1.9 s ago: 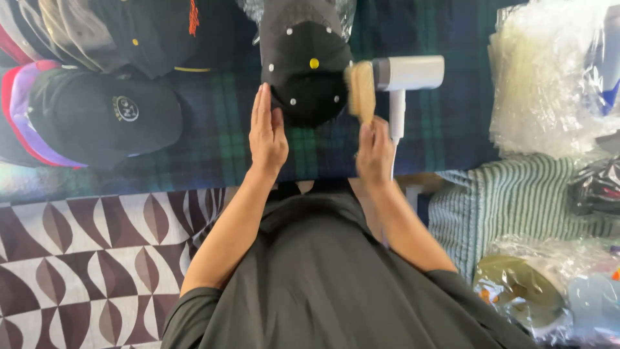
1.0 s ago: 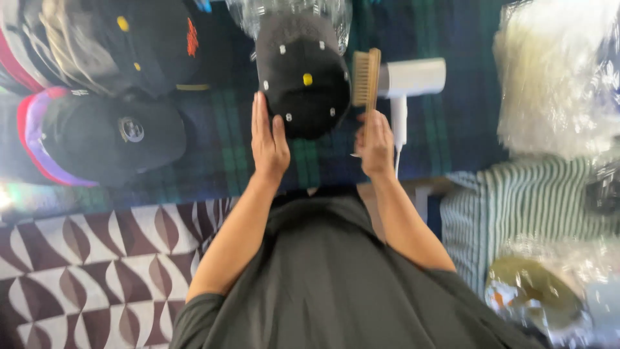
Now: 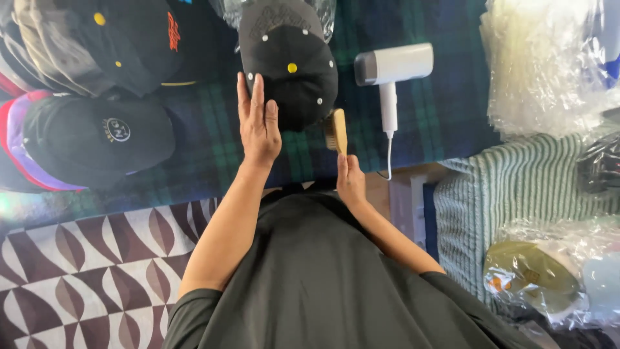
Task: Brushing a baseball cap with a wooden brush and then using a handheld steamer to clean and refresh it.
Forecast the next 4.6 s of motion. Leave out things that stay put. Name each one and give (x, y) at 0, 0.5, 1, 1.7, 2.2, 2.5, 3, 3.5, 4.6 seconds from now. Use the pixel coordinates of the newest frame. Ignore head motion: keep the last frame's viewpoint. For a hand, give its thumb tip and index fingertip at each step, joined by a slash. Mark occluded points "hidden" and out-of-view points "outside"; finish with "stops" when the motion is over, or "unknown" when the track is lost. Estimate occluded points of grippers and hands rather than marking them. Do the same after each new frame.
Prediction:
wooden brush: (339, 139) (310, 117) (335, 76) (345, 84) (361, 60) (330, 33) (347, 70) (372, 95) (322, 47)
right hand: (342, 155)/(342, 165) (321, 142)/(331, 137) (350, 106)/(351, 104) (352, 95)/(345, 115) (373, 84)/(366, 93) (353, 50)/(350, 66) (356, 90)/(353, 102) (377, 127)/(376, 115) (343, 75)/(347, 77)

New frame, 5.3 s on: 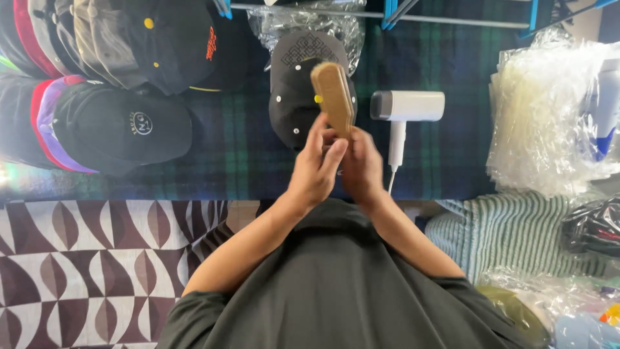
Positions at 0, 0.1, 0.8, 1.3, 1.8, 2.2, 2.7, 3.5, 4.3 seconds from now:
wooden brush: (335, 104) (323, 95) (260, 71) (253, 100) (255, 127) (263, 134) (287, 153) (275, 117) (277, 137)
left hand: (348, 144)/(328, 110) (329, 125)/(309, 98) (247, 77)/(240, 87) (250, 108)/(244, 111) (255, 140)/(247, 132) (264, 146)/(258, 138) (289, 170)/(275, 151) (276, 144)/(270, 123) (296, 160)/(283, 152)
right hand: (341, 141)/(350, 128) (318, 149)/(326, 120) (340, 134)/(345, 122) (342, 131)/(349, 123) (340, 128)/(347, 121) (340, 129)/(346, 122) (340, 128)/(348, 121) (341, 138)/(351, 121) (300, 170)/(300, 150)

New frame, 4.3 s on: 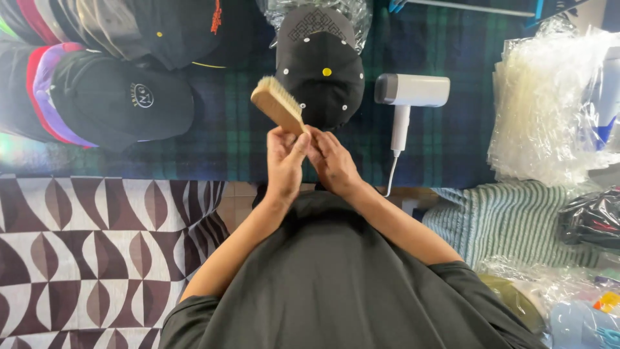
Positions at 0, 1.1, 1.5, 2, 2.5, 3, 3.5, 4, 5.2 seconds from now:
wooden brush: (285, 111) (341, 137) (349, 95) (395, 104) (352, 63) (376, 113) (369, 106) (370, 72) (337, 143)
left hand: (303, 136)/(290, 128) (285, 68)/(290, 51) (286, 82)/(284, 63) (300, 102)/(295, 79) (304, 106)/(292, 80) stops
right hand: (306, 148)/(307, 127) (360, 149)/(362, 135) (364, 123)/(370, 130) (391, 142)/(395, 127) (372, 93)/(369, 86) (381, 135)/(369, 145) (372, 131)/(358, 137) (381, 93)/(369, 103) (342, 165)/(349, 158)

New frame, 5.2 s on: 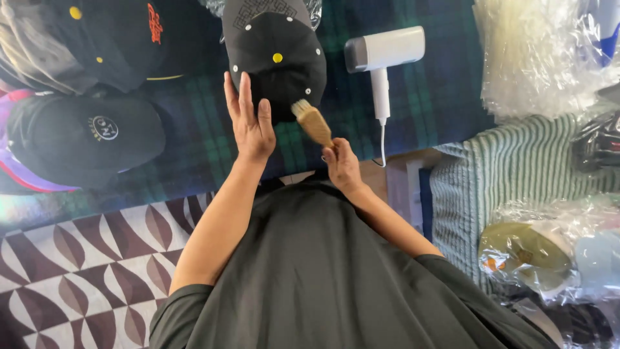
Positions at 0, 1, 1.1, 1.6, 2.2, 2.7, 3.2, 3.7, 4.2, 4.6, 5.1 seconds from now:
wooden brush: (315, 128) (312, 51) (300, 45) (350, 73) (239, 74) (191, 93) (201, 127) (213, 136) (367, 98) (342, 101) (197, 127)
left hand: (262, 103)/(244, 78) (256, 99)/(247, 75) (255, 99)/(246, 75) (255, 103)/(244, 79) (283, 95)/(271, 81) (218, 97)/(217, 89) (236, 132)/(220, 120) (263, 142)/(243, 129) (230, 138)/(223, 132) (248, 132)/(247, 127) (218, 129)/(212, 120)
right hand: (324, 149)/(330, 140) (343, 81)/(348, 84) (333, 70)/(335, 68) (370, 104)/(360, 113) (285, 139)/(284, 115) (339, 85)/(340, 83) (332, 80)/(331, 72) (284, 173)/(278, 140) (377, 126)/(383, 118) (353, 133)/(354, 115) (297, 127)/(293, 111)

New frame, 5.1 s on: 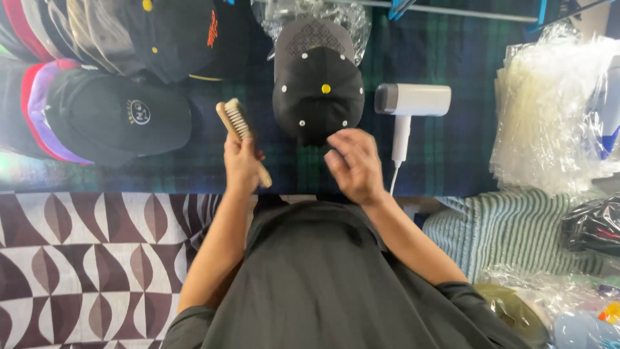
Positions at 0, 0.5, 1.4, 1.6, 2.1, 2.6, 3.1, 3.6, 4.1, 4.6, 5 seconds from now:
white handheld steamer: (411, 106) (411, 106) (411, 106) (411, 106) (411, 106) (411, 106) (419, 103) (317, 125) (276, 79) (292, 67) (262, 76)
left hand: (247, 137)/(243, 127) (237, 129)/(232, 133) (311, 138)/(268, 92) (310, 142)/(269, 93) (319, 152)/(270, 95) (273, 151)/(239, 134) (255, 148)/(229, 136) (339, 159)/(340, 139) (281, 116)/(253, 109) (282, 105)/(262, 99) (263, 115)/(254, 108)
right hand: (329, 154)/(330, 139) (369, 97)/(361, 90) (339, 119)/(363, 85) (343, 121)/(362, 87) (324, 142)/(364, 88) (386, 139)/(415, 125) (398, 143)/(417, 126) (322, 201)/(346, 155) (344, 85)/(350, 65) (343, 83)/(345, 63) (343, 85)/(345, 64)

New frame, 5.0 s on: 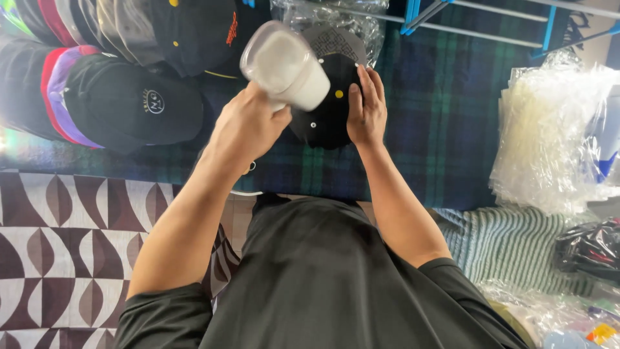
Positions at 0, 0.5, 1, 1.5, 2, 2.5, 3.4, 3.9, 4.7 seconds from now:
white handheld steamer: (285, 70) (242, 97) (245, 93) (249, 56) (249, 67) (312, 49) (303, 26) (257, 49) (301, 99)
left hand: (281, 108)/(272, 101) (252, 117)/(250, 125) (251, 112)/(249, 117) (249, 79)/(249, 83) (250, 88)/(246, 92) (298, 88)/(283, 83) (291, 39)/(276, 23) (255, 68)/(245, 77) (289, 133)/(280, 122)

